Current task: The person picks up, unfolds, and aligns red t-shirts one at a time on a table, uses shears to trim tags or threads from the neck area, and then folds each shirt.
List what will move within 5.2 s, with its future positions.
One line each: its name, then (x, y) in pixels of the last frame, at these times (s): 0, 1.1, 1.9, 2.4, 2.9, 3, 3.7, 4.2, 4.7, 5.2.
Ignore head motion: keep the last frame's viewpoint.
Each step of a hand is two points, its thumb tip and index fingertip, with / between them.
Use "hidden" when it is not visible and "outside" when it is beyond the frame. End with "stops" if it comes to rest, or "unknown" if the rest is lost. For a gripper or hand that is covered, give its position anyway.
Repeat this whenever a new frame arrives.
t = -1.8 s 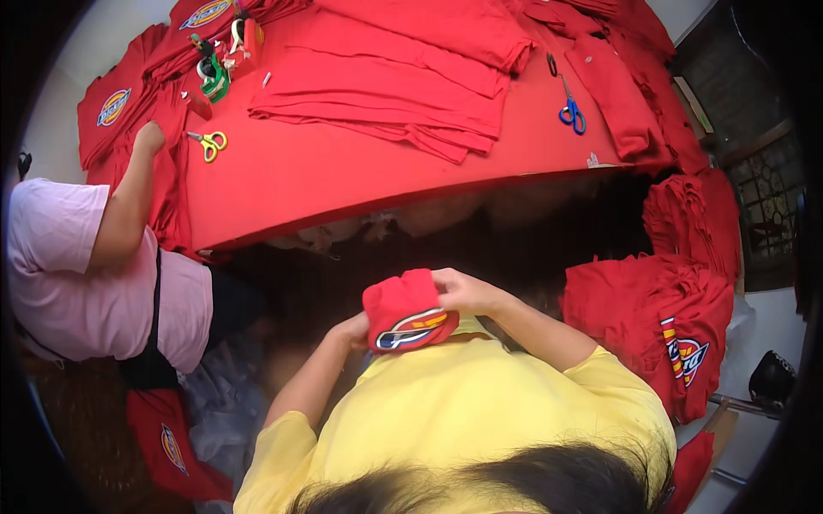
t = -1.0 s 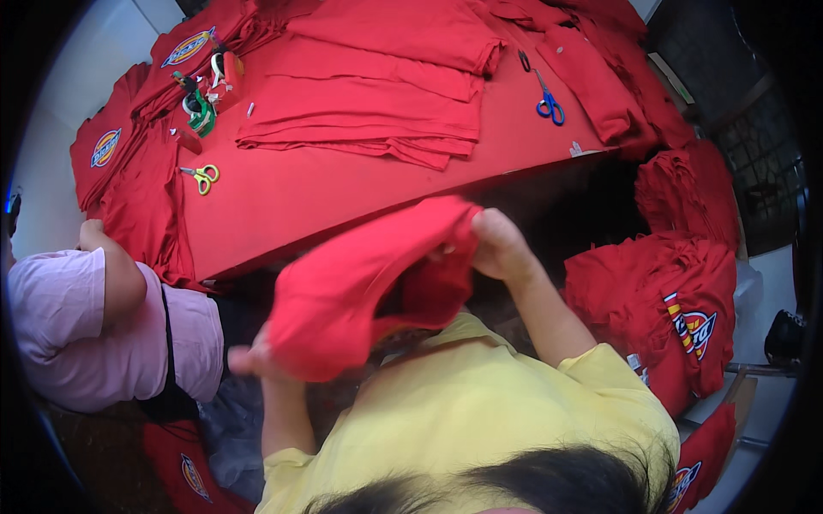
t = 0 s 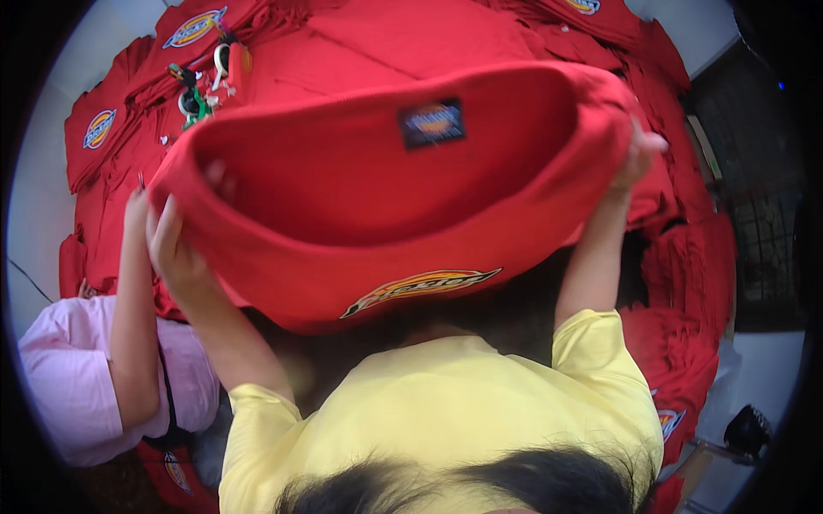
red Dickies tank top: (399, 251) (385, 178) (385, 175) (384, 185) (390, 193) (389, 190) (385, 193) (378, 193) (377, 190) (392, 174)
black thread snips: (571, 114) (571, 114) (571, 114) (571, 114) hidden hidden hidden (349, 107) (346, 105) (461, 81)
left hand: (177, 199)/(197, 158) (267, 106)/(289, 106) (401, 189)/(402, 153) (269, 114)/(283, 125) (326, 121)/(326, 113) (330, 121)/(329, 113) (324, 105)/(324, 109) (329, 104)/(330, 109) (320, 98)/(323, 103) (364, 137)/(365, 143)
right hand: (650, 142)/(607, 109) (469, 70)/(450, 74) (429, 179)/(389, 152) (487, 67)/(455, 84) (575, 108)/(575, 99) (572, 109)/(575, 99) (500, 50)/(498, 44) (348, 118)/(352, 117) (346, 113)/(350, 112) (455, 87)/(460, 78)

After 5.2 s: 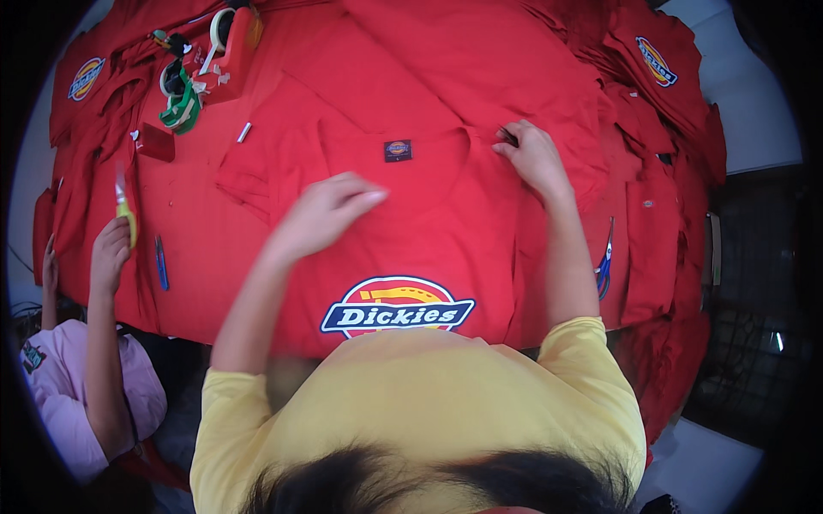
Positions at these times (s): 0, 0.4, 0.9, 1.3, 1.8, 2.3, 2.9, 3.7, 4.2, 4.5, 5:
red Dickies tank top: (401, 251) (407, 256) (411, 255) (396, 252) (390, 256) (369, 260) (401, 269) (403, 267) (405, 265) (395, 273) (419, 272)
black thread snips: (509, 137) (520, 144) (508, 125) (481, 128) (400, 166) (406, 164) (413, 161) hidden hidden hidden hidden
left hand: (377, 199)/(376, 197) (483, 147)/(479, 136) (455, 145)/(454, 132) (318, 128)/(301, 121) (364, 159)/(367, 138) (287, 296)/(268, 297) (372, 380)/(375, 356) (324, 337)/(328, 330) (328, 349)/(323, 342) (240, 301)/(237, 294) (486, 131)/(483, 117)
right hand: (500, 142)/(508, 130) (508, 152)/(512, 132) (512, 138)/(511, 119) (474, 130)/(487, 124) (409, 170)/(407, 146) (277, 136)/(279, 126) (433, 133)/(428, 122) (365, 343)/(368, 334) (354, 351)/(357, 340) (503, 303)/(503, 296) (500, 305)/(509, 301)

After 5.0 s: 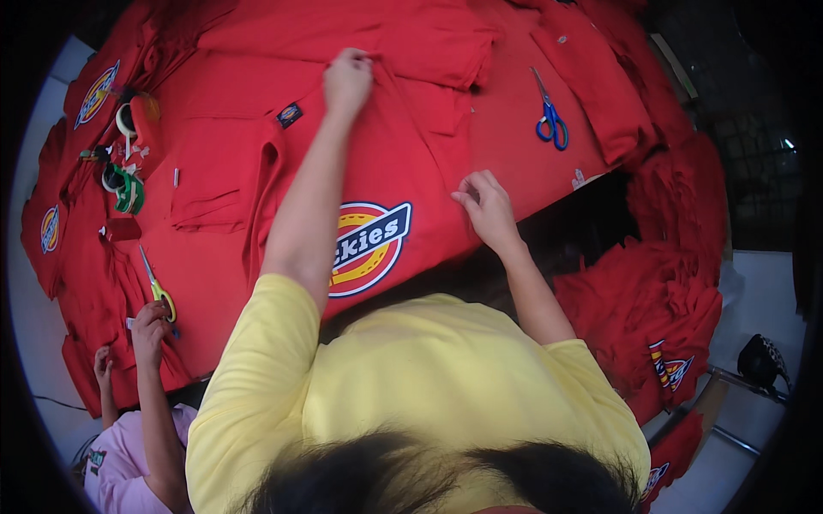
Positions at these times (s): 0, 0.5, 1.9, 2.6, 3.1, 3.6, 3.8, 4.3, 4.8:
red Dickies tank top: (373, 206) (356, 223) (333, 245) (326, 137) (334, 129) hidden hidden hidden (331, 184)
left hand: (365, 60)/(359, 52) (359, 150)/(356, 142) (149, 337)/(142, 323) (238, 263)/(221, 236) (227, 257)/(223, 247) unknown
right hand: (459, 198)/(467, 191) (453, 185)/(457, 186) (543, 148)/(554, 140) (481, 140)/(479, 113) (514, 174)/(509, 161) unknown

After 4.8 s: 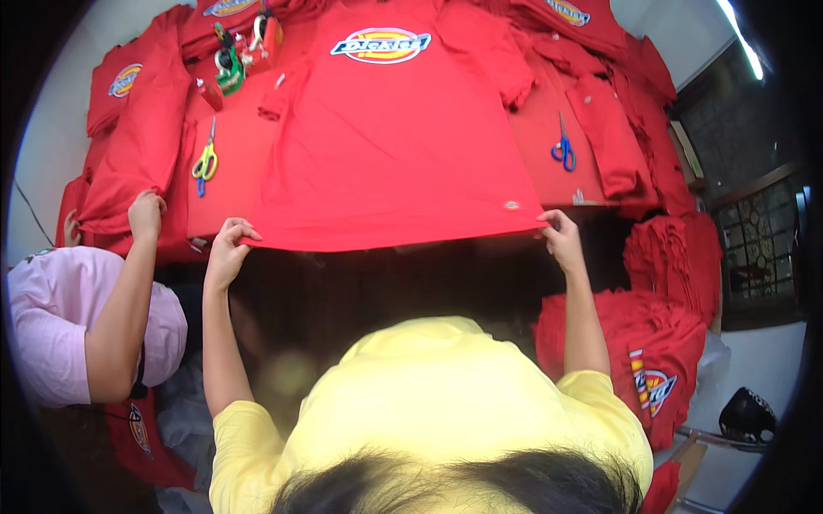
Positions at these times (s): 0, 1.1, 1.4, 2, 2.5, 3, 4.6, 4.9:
red Dickies tank top: (390, 135) (378, 143) (384, 142) (385, 131) (379, 125) (381, 125) (387, 136) (386, 171)
left hand: (247, 250)/(255, 240) (271, 140)/(269, 141) (274, 126)/(259, 118) (316, 38)/(300, 41) (284, 59)/(280, 69) (299, 54)/(301, 61) (336, 96)/(352, 94) (308, 159)/(301, 164)
right hand: (542, 227)/(541, 220) (489, 108)/(493, 104) (496, 97)/(501, 94) (427, 28)/(437, 24) (481, 34)/(488, 25) (446, 38)/(462, 37) (431, 89)/(415, 99) (463, 124)/(463, 129)

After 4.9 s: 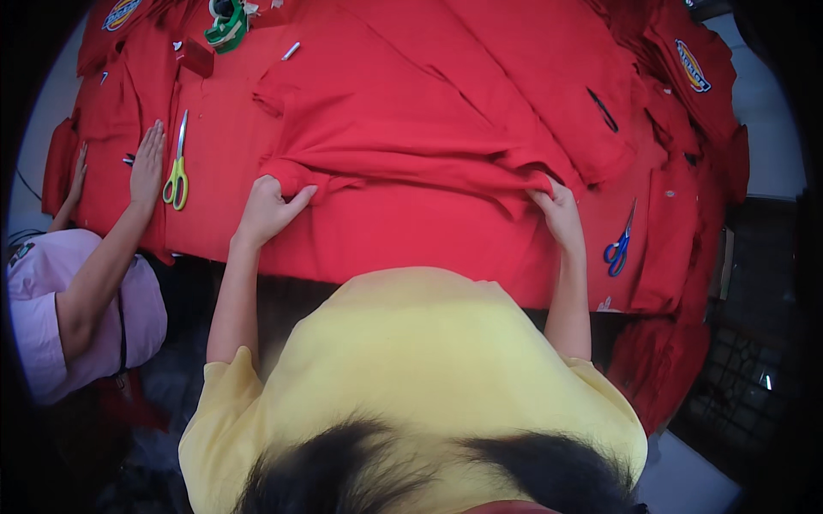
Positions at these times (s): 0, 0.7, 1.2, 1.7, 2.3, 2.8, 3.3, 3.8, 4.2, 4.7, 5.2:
red Dickies tank top: (411, 193) (414, 180) (424, 187) (423, 178) (407, 180) (426, 188) (418, 158) (476, 203) hidden outside hidden
black thread snips: (602, 109) (602, 109) (602, 109) (600, 101) (554, 244) (596, 210) (595, 220) stops
left hand: (311, 188)/(301, 188) (280, 229)/(282, 211) (411, 211)/(408, 197) (406, 201)/(400, 197) (261, 242)/(241, 215) (271, 180)/(258, 180) (206, 132)/(207, 116) (146, 32)/(158, 8) unknown
right hand: (528, 187)/(525, 189) (559, 245)/(550, 227) (605, 159)/(613, 149) (604, 104)/(608, 96) (538, 244)/(548, 207) (591, 204)/(610, 199) (632, 179)/(634, 169) (721, 170)/(719, 157) unknown

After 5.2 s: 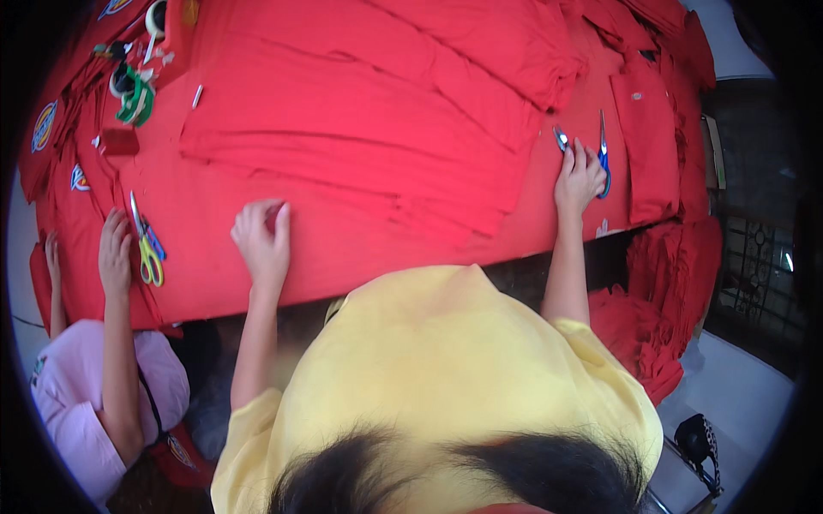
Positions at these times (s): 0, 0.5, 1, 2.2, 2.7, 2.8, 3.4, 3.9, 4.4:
blue-handled scissors: (603, 163) (603, 163) (603, 163) (600, 172) (579, 199) (529, 232) (501, 240) (501, 235) (492, 209)
inside-out red shirt with white tag: (360, 122) (360, 129) (355, 119) (388, 174) (348, 137) (346, 132) (367, 157) (364, 133) (356, 117)
left hand: (284, 209)/(277, 206) (244, 150)/(249, 121) (210, 189)/(208, 181) (409, 238)/(416, 228) (358, 180)/(367, 170) (363, 181)/(366, 170) (444, 243)/(450, 234) (313, 159)/(319, 148) (177, 149)/(183, 140)
right hand: (567, 153)/(578, 142) (506, 188)/(507, 180) (496, 223)/(495, 217) (596, 177)/(608, 164) (577, 197)/(569, 172) (525, 230)/(518, 194) (490, 253)/(496, 207) (493, 252)/(498, 209) (518, 227)/(512, 198)

